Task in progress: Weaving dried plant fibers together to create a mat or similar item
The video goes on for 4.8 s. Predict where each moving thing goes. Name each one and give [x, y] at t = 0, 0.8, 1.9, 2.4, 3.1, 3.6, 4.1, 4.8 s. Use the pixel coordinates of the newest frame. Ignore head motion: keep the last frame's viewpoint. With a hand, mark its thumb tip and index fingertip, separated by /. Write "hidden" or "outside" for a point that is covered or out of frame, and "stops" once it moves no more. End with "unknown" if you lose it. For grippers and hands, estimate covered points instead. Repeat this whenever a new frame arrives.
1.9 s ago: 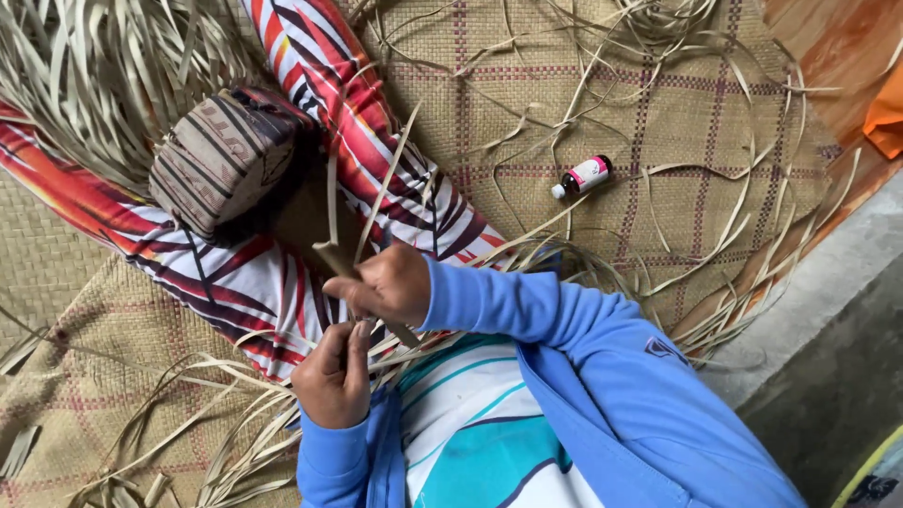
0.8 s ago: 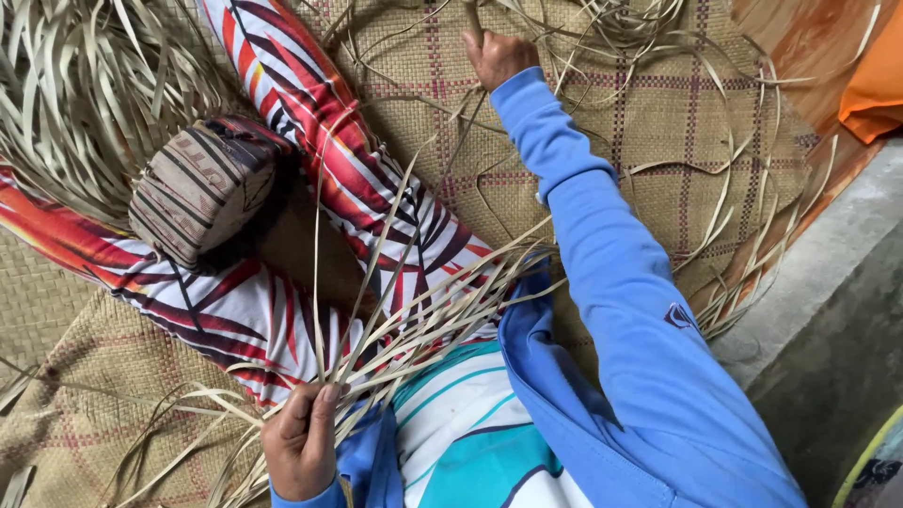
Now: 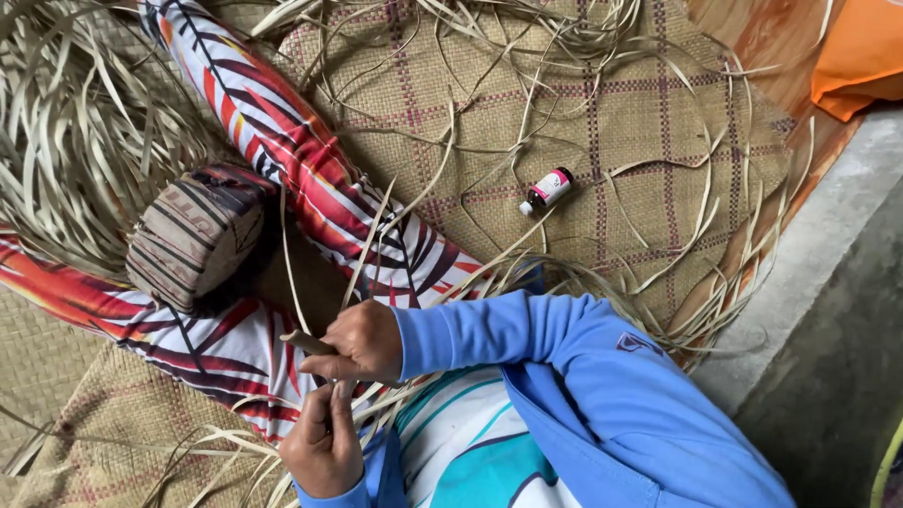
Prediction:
flat wooden scraping stick: [327, 353] [434, 57] [335, 366] [317, 320] [415, 76] [339, 336] [305, 316] [373, 246]
few long dried leaf strips: [327, 317] [344, 329] [321, 336] [327, 344] [234, 328] [308, 316] [271, 319] [268, 303]
left hand: [342, 391]/[344, 399] [328, 432]/[339, 432] [354, 395]/[353, 395] [352, 376]/[349, 382] [245, 417]/[252, 406] [317, 380]/[322, 375] [277, 358]/[280, 364] [240, 372]/[250, 377]
right hand: [312, 369]/[344, 365] [431, 57]/[450, 77] [315, 382]/[347, 380] [287, 330]/[322, 325] [384, 80]/[391, 106] [347, 343]/[360, 355] [304, 301]/[336, 338] [381, 237]/[375, 264]

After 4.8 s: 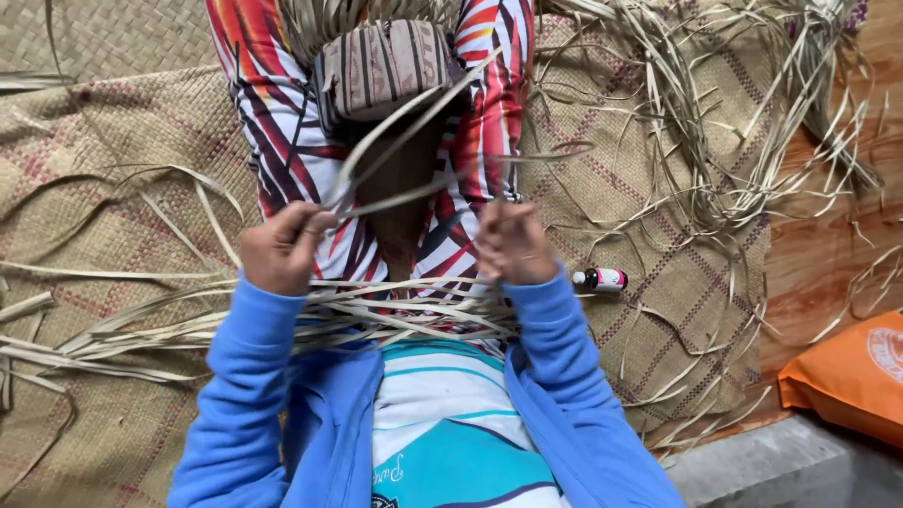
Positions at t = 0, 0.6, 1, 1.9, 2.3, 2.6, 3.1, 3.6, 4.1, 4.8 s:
flat wooden scraping stick: [501, 205] [443, 217] [535, 202] [428, 245] [448, 236] [528, 266] [617, 284] [444, 236] [400, 241] [469, 193]
few long dried leaf strips: [395, 176] [407, 206] [389, 204] [450, 211] [423, 204] [406, 194] [418, 193] [410, 198] [424, 219] [395, 247]
left hand: [328, 209]/[330, 221] [366, 231]/[363, 237] [287, 214]/[291, 223] [420, 256]/[427, 245] [401, 244]/[399, 240] [373, 222]/[370, 220] [397, 231]/[385, 200] [375, 229]/[379, 239] [390, 257]/[383, 263] [300, 289]/[302, 288]
right hand: [515, 204]/[488, 220] [453, 210]/[450, 249] [551, 193]/[535, 230] [425, 248]/[434, 266] [454, 236]/[452, 275] [531, 258]/[526, 303] [590, 291]/[569, 295] [438, 244]/[444, 264] [405, 236]/[416, 276] [482, 188]/[479, 232]

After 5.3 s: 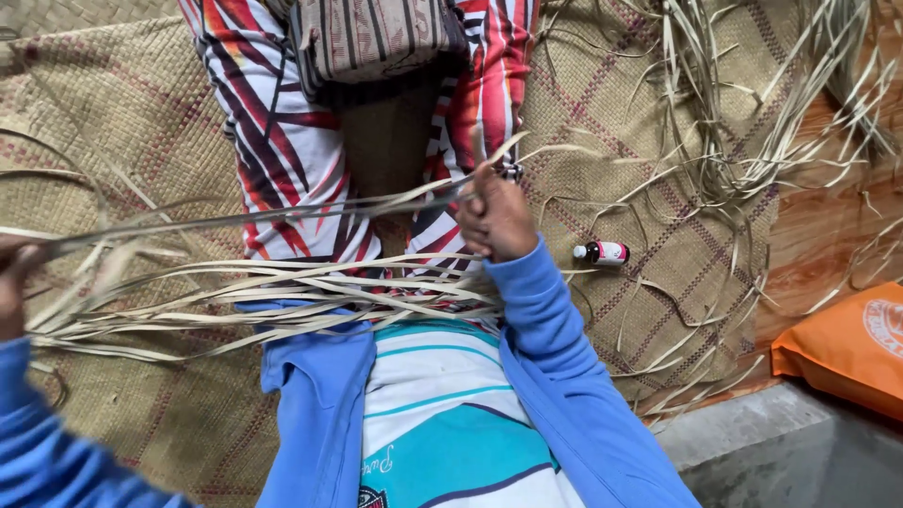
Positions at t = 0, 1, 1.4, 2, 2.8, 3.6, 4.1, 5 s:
flat wooden scraping stick: [478, 167] [436, 216] [454, 223] [478, 143] [449, 221] [529, 172] [455, 137] [421, 220]
few long dried leaf strips: [282, 214] [406, 168] [437, 180] [453, 215] [462, 192] [463, 216] [445, 240] [487, 206]
left hand: [43, 254]/[45, 240] [375, 202]/[375, 206] [407, 228]/[404, 233] [432, 250]/[428, 266] [423, 250]/[420, 271] [419, 271]/[420, 274] [421, 291]/[423, 297] [408, 292]/[415, 286]
right hand: [493, 167]/[477, 208] [429, 256]/[422, 261] [440, 226]/[409, 227] [456, 153]/[476, 168] [432, 219]/[446, 239] [529, 169]/[499, 183] [445, 150]/[455, 170] [420, 234]/[427, 240]

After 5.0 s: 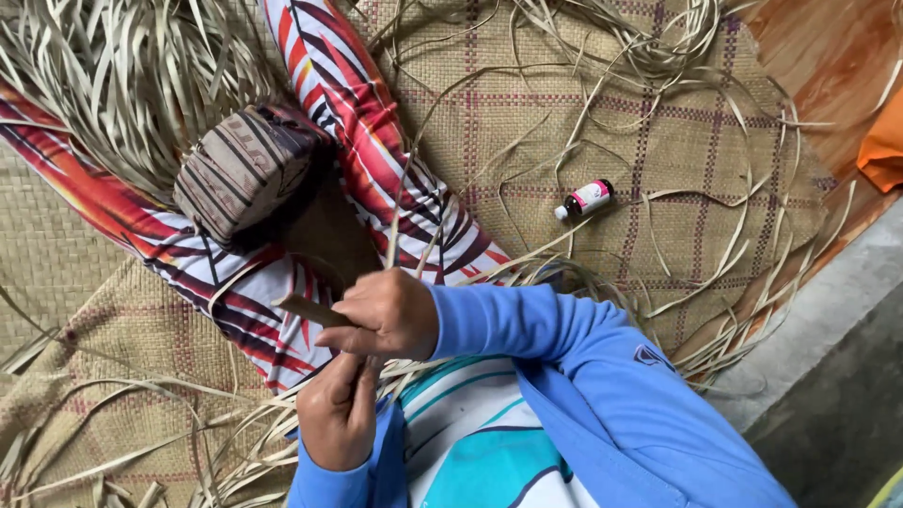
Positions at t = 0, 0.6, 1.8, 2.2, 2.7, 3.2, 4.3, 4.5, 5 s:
flat wooden scraping stick: [327, 317] [395, 80] [405, 125] [445, 73] [320, 328] [339, 321] [387, 226] [379, 245] [397, 228]
few long dried leaf strips: [392, 261] [381, 300] [373, 304] [349, 296] [390, 261] [425, 272] [285, 324] [239, 316] [392, 301]
left hand: [373, 365]/[378, 357] [349, 437]/[362, 435] [348, 413]/[359, 412] [332, 406]/[337, 413] [357, 373]/[352, 362] [354, 365]/[351, 362] [132, 393]/[123, 375] [360, 301]/[340, 264] [388, 302]/[388, 309]
right hand: [328, 332]/[347, 326] [390, 95]/[411, 112] [401, 142]/[425, 163] [434, 91]/[440, 109] [316, 340]/[346, 336] [328, 332]/[337, 338] [380, 245]/[386, 243] [365, 263]/[385, 264] [377, 247]/[394, 242]

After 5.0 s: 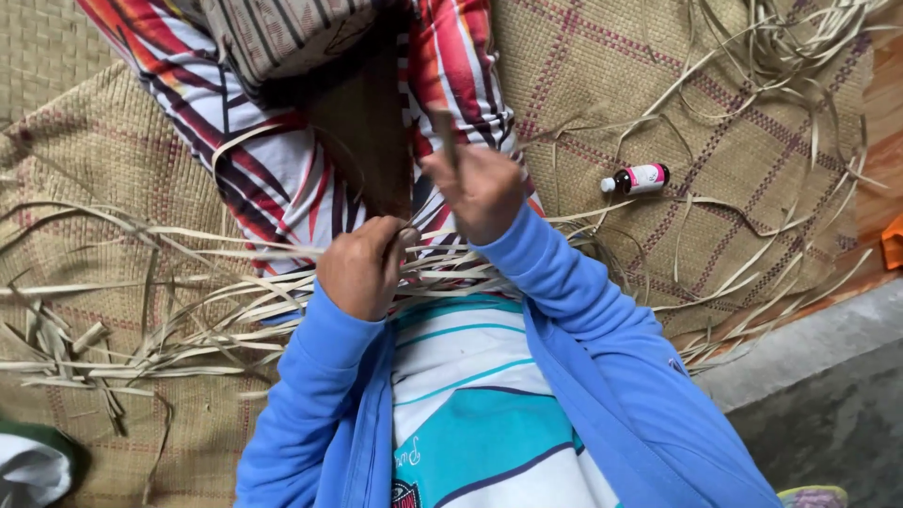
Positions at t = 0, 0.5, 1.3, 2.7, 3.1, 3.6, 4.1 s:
flat wooden scraping stick: [450, 152] [434, 220] [509, 167] [452, 36] outside [451, 164] [363, 226]
few long dried leaf strips: [416, 233] [409, 181] [426, 206] [427, 216] [435, 209] [396, 205] [445, 193]
left hand: [408, 233]/[405, 240] [386, 233]/[400, 244] [369, 254]/[379, 272] [395, 290]/[382, 310] [384, 311]/[386, 313] [369, 278]/[372, 281] [386, 275]/[388, 266]
right hand: [423, 168]/[440, 168] [436, 232]/[440, 225] [507, 134]/[504, 176] [435, 46]/[463, 74] outside [439, 149]/[435, 171] [357, 236]/[383, 244]

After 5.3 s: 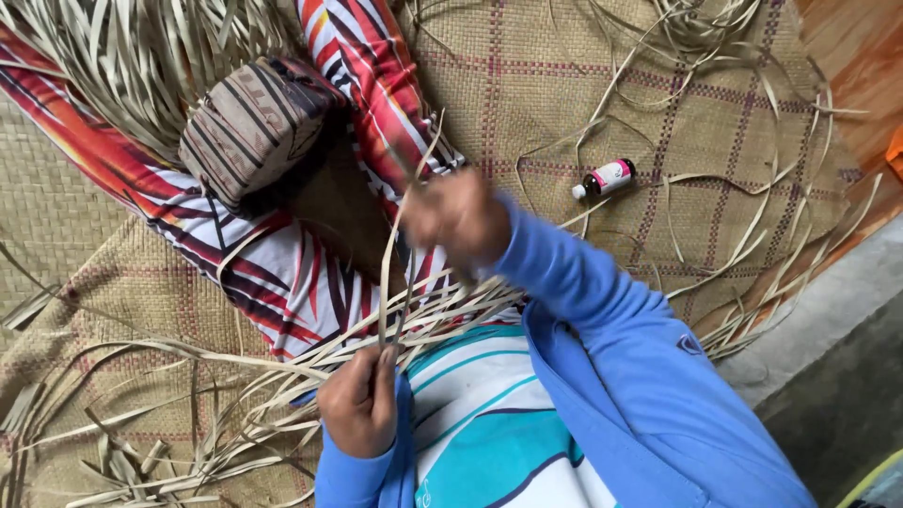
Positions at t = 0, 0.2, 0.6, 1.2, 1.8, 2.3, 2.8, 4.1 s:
flat wooden scraping stick: [430, 212] [384, 295] [359, 230] [513, 24] [408, 256] [404, 239] [524, 83] [437, 214]
few long dried leaf strips: [394, 275] [384, 260] [390, 298] [365, 329] [359, 253] [401, 265] [424, 240] [386, 266]
left hand: [391, 353]/[394, 354] [400, 338]/[400, 339] [411, 343]/[406, 356] [369, 443]/[373, 443] [365, 295]/[385, 303] [371, 318]/[374, 339] [354, 352]/[356, 356] [342, 319]/[347, 322]
right hand: [427, 218]/[423, 224] [374, 315]/[386, 313] [356, 238]/[382, 241] [493, 35]/[501, 59] [412, 265]/[421, 257] [413, 232]/[442, 262] [540, 63]/[543, 115] [438, 201]/[462, 240]

